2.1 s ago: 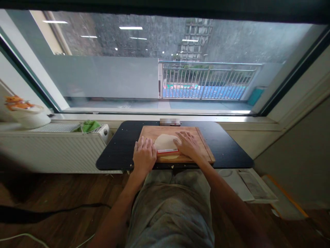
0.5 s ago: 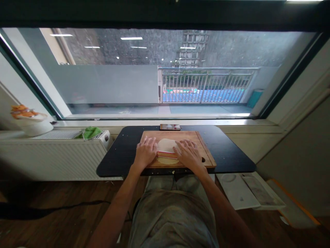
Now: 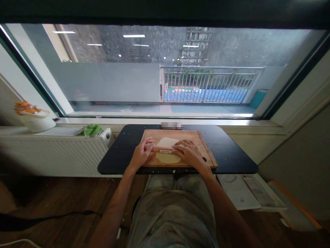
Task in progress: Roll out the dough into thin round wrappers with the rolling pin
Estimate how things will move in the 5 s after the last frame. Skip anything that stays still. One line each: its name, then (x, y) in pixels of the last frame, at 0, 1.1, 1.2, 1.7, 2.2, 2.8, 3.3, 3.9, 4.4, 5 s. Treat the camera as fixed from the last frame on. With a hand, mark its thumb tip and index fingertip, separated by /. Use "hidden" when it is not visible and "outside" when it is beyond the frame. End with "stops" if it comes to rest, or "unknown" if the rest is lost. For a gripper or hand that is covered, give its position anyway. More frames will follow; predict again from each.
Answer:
wooden rolling pin with red label: (167, 151) (169, 149) (169, 148) (170, 149) (174, 145) stops
left hand: (151, 144)/(152, 139) (155, 155)/(158, 144) stops
right hand: (173, 150)/(172, 147) (178, 143)/(178, 147) (178, 143)/(178, 147) (178, 143)/(177, 145) (159, 156)/(159, 144) stops

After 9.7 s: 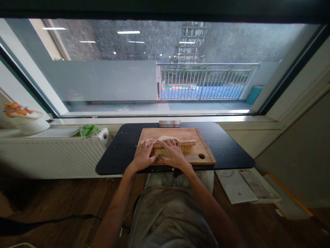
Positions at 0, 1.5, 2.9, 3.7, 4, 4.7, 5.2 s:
wooden rolling pin with red label: (172, 144) (172, 144) (175, 128) (176, 129) (180, 126) (168, 146) (168, 142)
left hand: (154, 156)/(157, 142) (156, 155)/(157, 142) (156, 139)/(157, 134) (175, 139)/(172, 137) (159, 135)/(157, 135) (158, 136)/(159, 133) (158, 132)/(158, 125)
right hand: (159, 155)/(157, 142) (164, 149)/(157, 142) (187, 138)/(185, 137) (187, 138)/(185, 138) (190, 137)/(188, 137) (179, 149)/(180, 148) (183, 137)/(179, 130)

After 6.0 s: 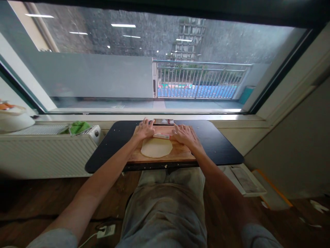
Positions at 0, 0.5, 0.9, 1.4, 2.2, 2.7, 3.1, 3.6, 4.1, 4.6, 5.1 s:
wooden rolling pin with red label: (163, 136) (162, 137) (164, 131) (163, 138) (170, 127) (167, 130) stops
left hand: (152, 128)/(153, 121) (153, 128)/(153, 122) (154, 124)/(155, 119) (152, 131)/(154, 126) (159, 136)/(157, 136) (163, 139)/(161, 136) (163, 138)/(161, 137) (159, 134)/(160, 136) (163, 136)/(159, 135) stops
right hand: (174, 133)/(172, 128) (175, 135)/(173, 131) (173, 125)/(174, 119) (172, 139)/(171, 134) (178, 135)/(180, 134) (177, 138)/(178, 136) stops

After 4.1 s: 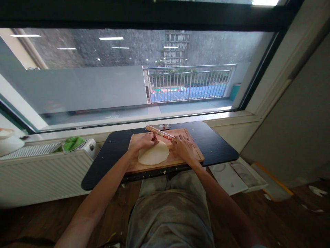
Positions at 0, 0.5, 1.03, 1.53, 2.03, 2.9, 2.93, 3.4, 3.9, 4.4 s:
wooden rolling pin with red label: (163, 134) (163, 133) (163, 135) (163, 134) (162, 135) (156, 149) (156, 149) (156, 142) (156, 137) (156, 141)
left hand: (159, 141)/(156, 140) (158, 141)/(155, 140) (158, 139)/(157, 139) (157, 140)/(156, 140) (154, 141)/(153, 140) (144, 139)/(144, 136) (145, 140)/(145, 136) (144, 129)/(144, 126) (144, 126)/(145, 124) (143, 130)/(143, 127)
right hand: (171, 143)/(172, 139) (173, 143)/(174, 139) (173, 143)/(173, 140) (173, 143)/(174, 140) (172, 143)/(173, 141) (165, 150)/(163, 146) (164, 150)/(162, 146) (166, 137)/(163, 131) (165, 130)/(164, 126) (165, 134)/(164, 128)

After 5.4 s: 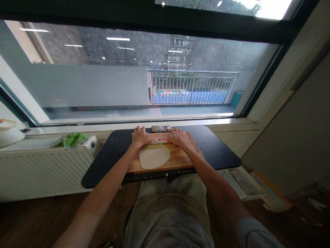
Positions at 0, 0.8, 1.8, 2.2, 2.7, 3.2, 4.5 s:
wooden rolling pin with red label: (158, 141) (158, 138) (160, 143) (156, 148) (152, 145) (147, 132) (163, 152)
flat round dough wrapper: (154, 156) (154, 156) (154, 156) (154, 156) (154, 155) (153, 153) (163, 151)
left hand: (145, 132)/(145, 129) (146, 130)/(146, 127) (150, 144)/(150, 142) (141, 149)/(145, 146) (134, 148)/(136, 146) (131, 142)/(132, 138) (151, 154)/(150, 152)
right hand: (170, 134)/(169, 129) (169, 130)/(170, 128) (173, 145)/(169, 139) (169, 148)/(164, 145) (152, 172)/(149, 160) (154, 163)/(151, 163) (174, 141)/(172, 139)

